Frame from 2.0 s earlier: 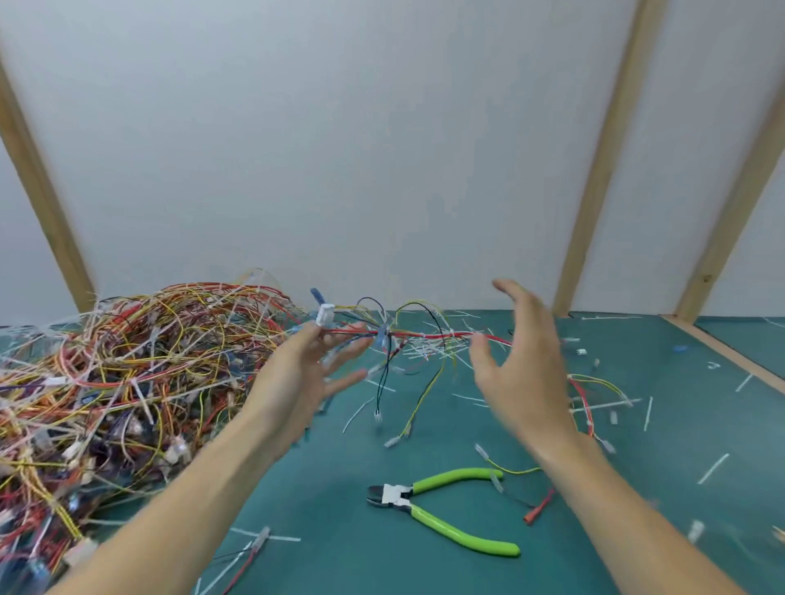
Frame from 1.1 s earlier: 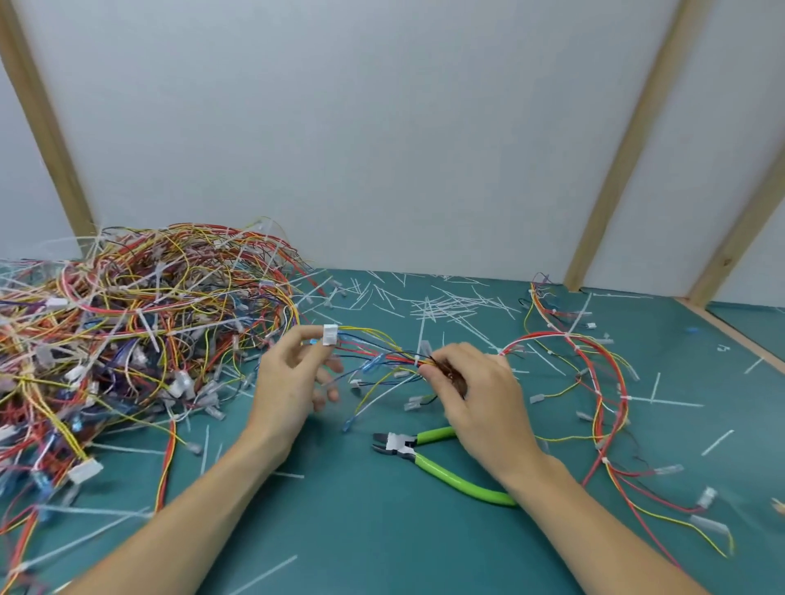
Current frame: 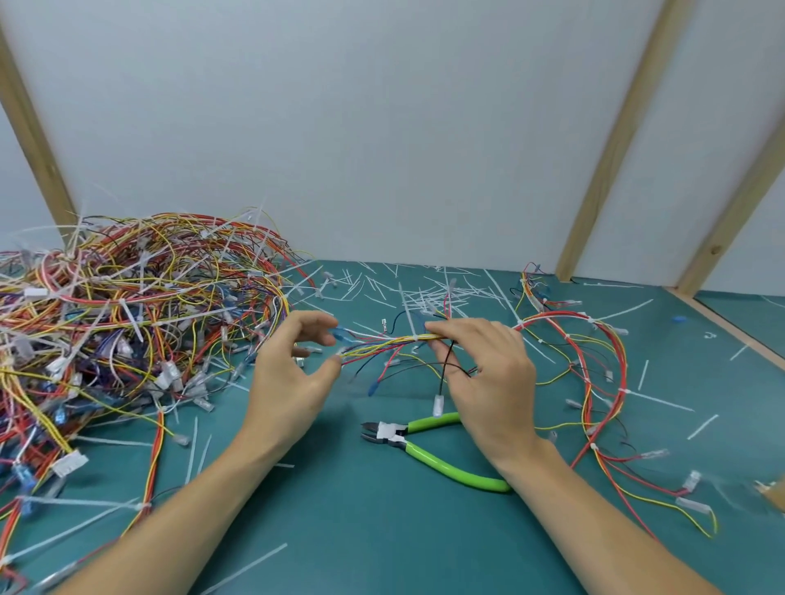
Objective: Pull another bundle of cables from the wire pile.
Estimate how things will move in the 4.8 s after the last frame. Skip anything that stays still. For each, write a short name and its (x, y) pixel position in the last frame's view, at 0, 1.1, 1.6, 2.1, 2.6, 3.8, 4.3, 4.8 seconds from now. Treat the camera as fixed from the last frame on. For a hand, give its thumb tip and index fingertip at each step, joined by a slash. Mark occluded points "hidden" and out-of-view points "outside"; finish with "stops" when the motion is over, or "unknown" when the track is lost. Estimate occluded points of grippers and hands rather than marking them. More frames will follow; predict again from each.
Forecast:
multicolored wire bundle with connectors: (472, 334) (452, 337) (457, 331) (460, 337) (452, 337) (463, 330) (460, 337) (445, 339)
left hand: (336, 360)/(338, 327) (378, 359)/(381, 367) (352, 332)/(352, 333) (372, 343)/(369, 340) (367, 340)/(369, 342) (366, 341)/(369, 343) (358, 339)/(359, 357) (356, 337)/(349, 351)
right hand: (436, 339)/(433, 325) (427, 348)/(411, 337) (378, 412)/(384, 319) (402, 352)/(405, 343) (416, 349)/(433, 322) (437, 349)/(448, 314) (431, 337)/(433, 346) (424, 349)/(434, 315)

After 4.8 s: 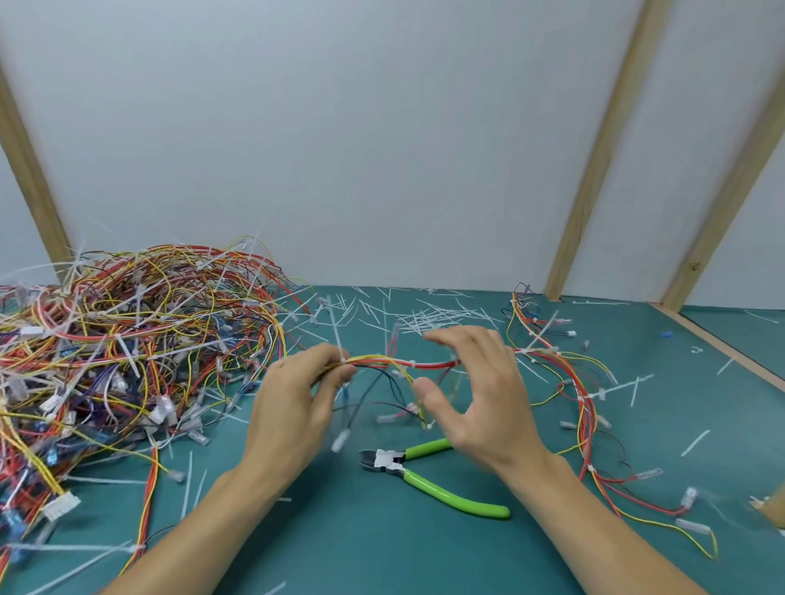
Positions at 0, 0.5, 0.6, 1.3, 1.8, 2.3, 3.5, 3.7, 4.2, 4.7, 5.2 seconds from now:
multicolored wire bundle with connectors: (439, 364) (431, 366) (427, 371) (401, 381) (394, 370) (376, 346) (361, 334) (363, 333) (364, 329) (300, 298) (272, 356)
left hand: (352, 364)/(345, 379) (311, 374)/(303, 314) (322, 360)/(309, 314) (396, 384)/(390, 387) (354, 363)/(353, 384) (318, 345)/(321, 369) (362, 416)/(350, 398) (350, 411)/(338, 410) (373, 399)/(368, 405) (374, 370)/(372, 324) (354, 367)/(351, 382)
right hand: (419, 375)/(427, 340) (425, 365)/(436, 370) (419, 372)/(430, 376) (401, 382)/(401, 380) (436, 363)/(442, 328) (431, 368)/(432, 366) (468, 345)/(457, 372) (469, 344)/(459, 369) (477, 354)/(457, 347) (398, 382)/(391, 345) (415, 371)/(437, 326)

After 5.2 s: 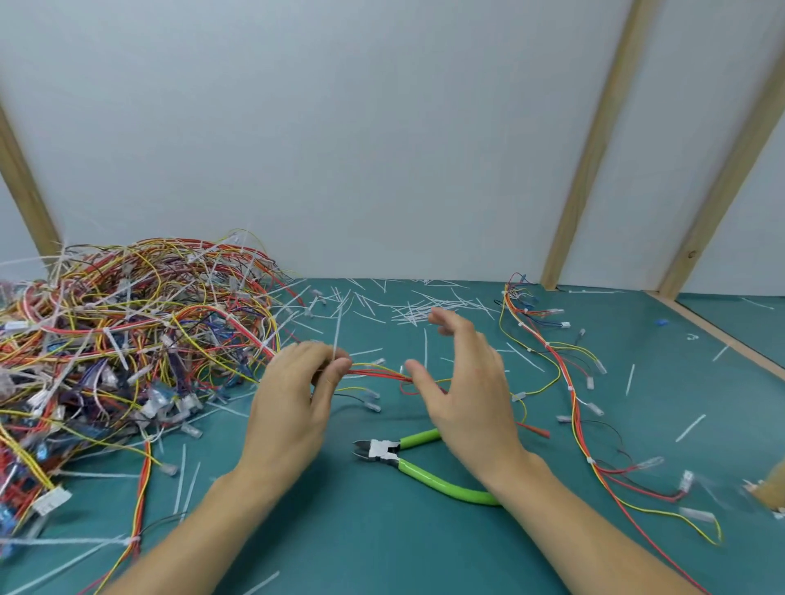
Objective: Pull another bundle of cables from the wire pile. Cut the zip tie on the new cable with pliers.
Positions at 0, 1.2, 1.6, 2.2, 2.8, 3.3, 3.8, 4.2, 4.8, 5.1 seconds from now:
green-handled cutting pliers: (406, 455) (406, 455) (405, 450) (436, 338) (454, 331) (413, 364) (485, 334) (540, 324) (372, 399) (401, 379)
multicolored wire bundle with connectors: (264, 347) (262, 339) (261, 341) (270, 339) (286, 364) (281, 372) (373, 345) (438, 337) (413, 352) (426, 351)
left hand: (347, 357)/(344, 373) (247, 326)/(267, 358) (250, 327)/(267, 358) (256, 331)/(273, 353) (360, 379)/(372, 368) (381, 391)/(369, 374) (277, 332)/(249, 288) (325, 398)/(345, 385) (340, 379)/(330, 404) (347, 379)/(360, 368)
right hand: (409, 361)/(431, 315) (446, 353)/(448, 358) (425, 480)/(439, 462) (448, 340)/(436, 356) (424, 336)/(419, 339) (380, 391)/(403, 382) (463, 340)/(473, 356) (516, 322)/(517, 335) (372, 421)/(357, 383) (394, 394)/(389, 358)

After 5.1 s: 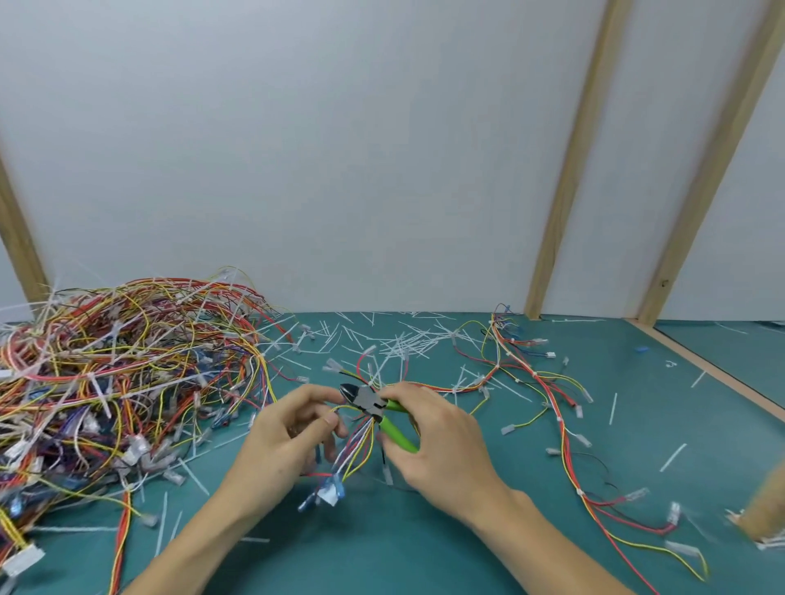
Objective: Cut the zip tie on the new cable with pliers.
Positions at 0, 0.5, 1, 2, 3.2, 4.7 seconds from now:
green-handled cutting pliers: (386, 417) (415, 399) (409, 401) (425, 393) (402, 402) (385, 417)
multicolored wire bundle with connectors: (411, 388) (428, 398) (402, 425) (403, 431) (386, 423) (390, 421)
left hand: (334, 418)/(346, 408) (347, 403)/(345, 395) (329, 403)/(326, 424) (327, 410)/(344, 409) (358, 432)/(362, 440) (359, 416)/(373, 427)
right hand: (380, 433)/(375, 396) (386, 409)/(408, 411) (387, 414)/(391, 393) (393, 407)/(399, 400) (378, 412)/(379, 401) (379, 429)/(378, 412)

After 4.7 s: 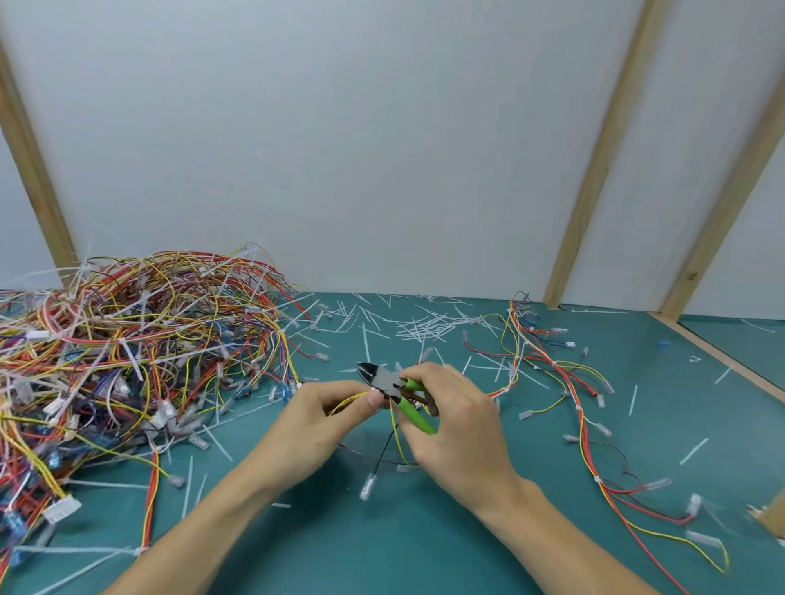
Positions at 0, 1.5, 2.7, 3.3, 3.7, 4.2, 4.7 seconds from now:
green-handled cutting pliers: (406, 395) (420, 389) (414, 398) (415, 400) (417, 401) (452, 364) (442, 375)
multicolored wire bundle with connectors: (411, 399) (389, 388) (386, 398) (388, 396) (390, 397) (410, 390) (411, 379)
left hand: (381, 392)/(394, 404) (350, 371)/(347, 379) (354, 383)/(348, 387) (351, 382)/(347, 386) (353, 383)/(349, 388) (338, 365)/(343, 381) (314, 349)/(341, 374)
right hand: (399, 407)/(399, 389) (408, 393)/(423, 388) (396, 410)/(414, 399) (399, 403)/(418, 410) (403, 405)/(420, 407) (419, 372)/(439, 375) (415, 391)/(431, 389)

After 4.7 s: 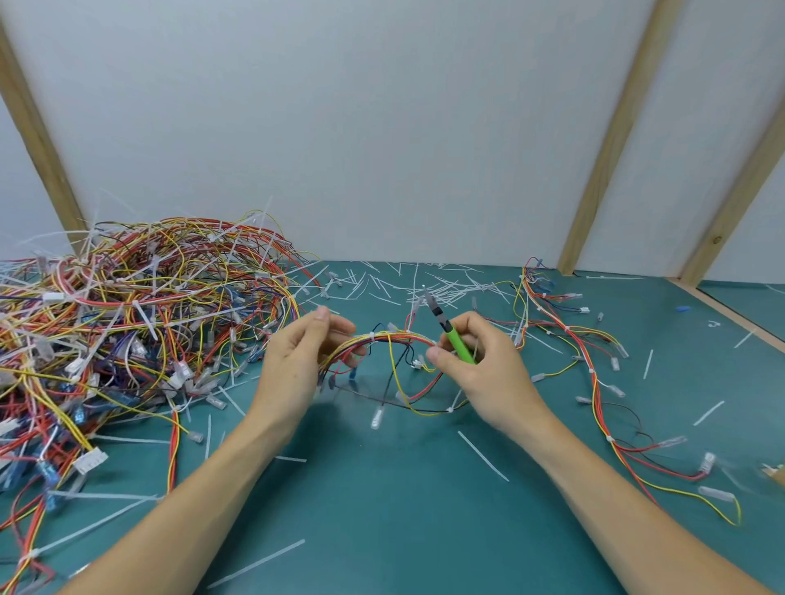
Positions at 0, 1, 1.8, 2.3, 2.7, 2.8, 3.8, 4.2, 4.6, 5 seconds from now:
green-handled cutting pliers: (454, 337) (483, 324) (433, 351) (429, 350) (414, 361) (423, 352) (465, 338) (438, 348) (438, 348) (446, 351)
multicolored wire bundle with connectors: (423, 341) (444, 322) (416, 373) (407, 362) (371, 352) (374, 360) (403, 359) (387, 359) (395, 362) (400, 362)
left hand: (325, 312)/(353, 336) (271, 300)/(324, 312) (399, 352)/(404, 393) (407, 365)/(397, 369) (346, 325)/(356, 324) (349, 323)/(359, 333) (389, 342)/(386, 349) (393, 352)/(403, 363) (376, 341)/(381, 362) (374, 344)/(382, 367)
right hand: (426, 353)/(443, 351) (454, 332)/(457, 335) (422, 361)/(427, 351) (420, 367)/(428, 351) (389, 375)/(394, 373) (398, 360)/(402, 357) (420, 347)/(439, 346) (396, 362)/(410, 362) (404, 372)/(415, 361) (409, 357)/(436, 359)

